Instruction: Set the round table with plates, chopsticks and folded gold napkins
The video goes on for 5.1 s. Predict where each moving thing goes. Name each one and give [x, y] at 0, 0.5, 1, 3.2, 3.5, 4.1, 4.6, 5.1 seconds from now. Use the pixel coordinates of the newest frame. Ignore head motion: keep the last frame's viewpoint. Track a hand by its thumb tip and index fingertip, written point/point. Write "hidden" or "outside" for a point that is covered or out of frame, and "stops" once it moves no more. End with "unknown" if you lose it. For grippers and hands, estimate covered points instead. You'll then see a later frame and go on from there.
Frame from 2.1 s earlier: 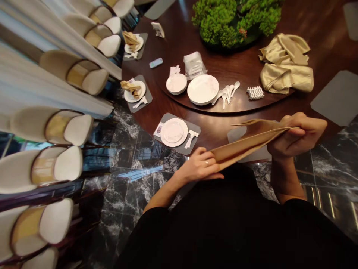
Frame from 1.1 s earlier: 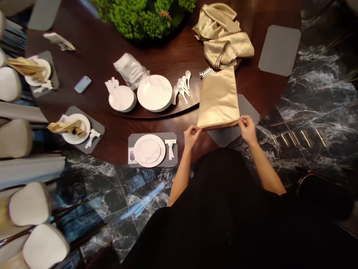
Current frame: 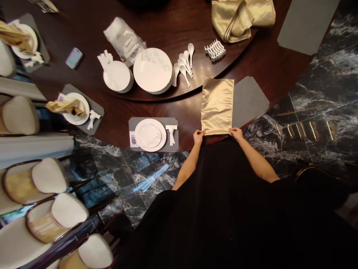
gold satin napkin: [218, 107] [217, 108] [218, 104] [216, 107] [217, 113] [216, 117] [216, 120] [219, 122]
left hand: [205, 132]/[202, 133] [207, 133]/[202, 134] [205, 124]/[202, 125] [201, 117]/[198, 118] [205, 124]/[202, 126] unknown
right hand: [225, 130]/[231, 131] [227, 133]/[232, 133] [232, 122]/[236, 122] [231, 114]/[237, 113] [228, 120]/[233, 121] [227, 125]/[231, 126] [228, 127]/[230, 126] [232, 127]/[233, 124]

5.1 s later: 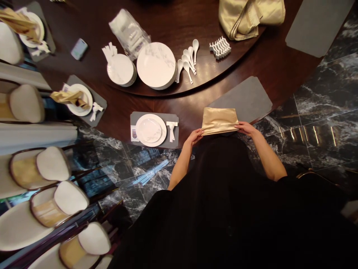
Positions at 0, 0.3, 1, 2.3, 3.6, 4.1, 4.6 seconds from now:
gold satin napkin: [220, 121] [221, 126] [215, 115] [216, 121] [216, 120] [219, 122] [217, 125]
left hand: [207, 132]/[205, 132] [203, 134]/[201, 134] [191, 118]/[189, 119] [207, 130]/[210, 127] [208, 129]/[209, 126] [218, 130]/[217, 127] [215, 134]/[212, 124]
right hand: [232, 127]/[233, 124] [238, 126]/[242, 123] [235, 109]/[245, 105] [229, 127]/[226, 125] [228, 122]/[225, 121] [215, 110]/[212, 109] [214, 115]/[214, 115]

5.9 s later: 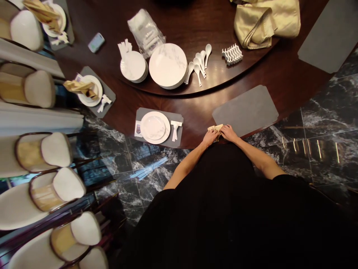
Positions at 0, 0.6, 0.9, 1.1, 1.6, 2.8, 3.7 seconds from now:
gold satin napkin: [216, 129] [214, 137] [213, 131] [217, 135] [210, 133] [149, 126] [157, 125]
left hand: [215, 136]/[219, 133] [214, 134]/[215, 135] [220, 137]/[223, 135] [218, 138]/[214, 129] [208, 135]/[209, 130] [145, 129]/[145, 127] [143, 124]/[138, 120]
right hand: [221, 133]/[218, 133] [214, 129]/[214, 129] [217, 127]/[215, 126] [216, 128]/[216, 128] [208, 126]/[205, 124] [188, 139]/[190, 137] [195, 137]/[196, 136]

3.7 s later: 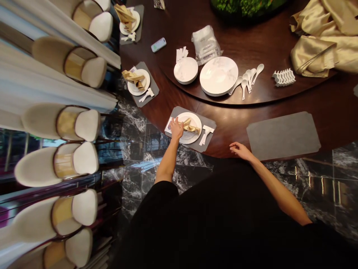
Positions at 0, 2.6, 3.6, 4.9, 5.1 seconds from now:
large white plate: [219, 75] [253, 76] [281, 93] [275, 135] [276, 136]
small white plate: [186, 69] [210, 84] [239, 125] [277, 134] [277, 134]
left hand: [181, 123]/[176, 118] [205, 95]/[201, 92] [242, 136]/[236, 137] [278, 150]/[277, 150] [265, 146]/[257, 146]
right hand: [229, 149]/[230, 147] [271, 68]/[273, 69] [286, 109]/[289, 105] [287, 131]/[288, 126] [286, 131]/[288, 126]

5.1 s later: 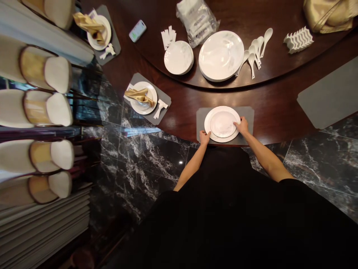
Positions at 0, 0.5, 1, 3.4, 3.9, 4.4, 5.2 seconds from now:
slim white paper packet: hidden hidden hidden [146, 51] [184, 131] [186, 147] [187, 147]
clear plastic bag of wipes: [197, 20] [197, 20] [197, 20] hidden [201, 13] stops
left hand: [210, 132]/[206, 131] [209, 127]/[205, 128] [209, 127]/[206, 129] [155, 52]/[159, 60] [189, 130]/[190, 136] [190, 147]/[192, 152] [191, 146]/[192, 149]
right hand: [234, 123]/[238, 119] [233, 128]/[238, 125] [233, 130]/[239, 125] unknown

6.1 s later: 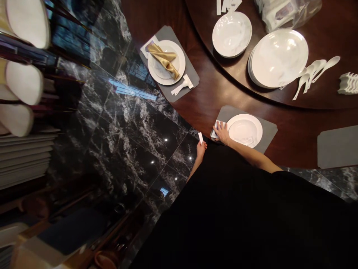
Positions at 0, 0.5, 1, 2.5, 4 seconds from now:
slim white paper packet: [201, 137] [202, 134] [212, 129] [255, 140] [326, 114]
white and purple wet wipe packet: [217, 130] [218, 129] [220, 130] [219, 130] [226, 132]
left hand: [203, 142]/[204, 143] [206, 137]/[205, 140] [215, 131]/[214, 135] [217, 136]/[213, 131] [244, 138]/[240, 142]
right hand: [215, 139]/[213, 126] [215, 138]/[215, 124] [224, 137]/[226, 127] [254, 141]/[254, 144] [322, 113]/[319, 114]

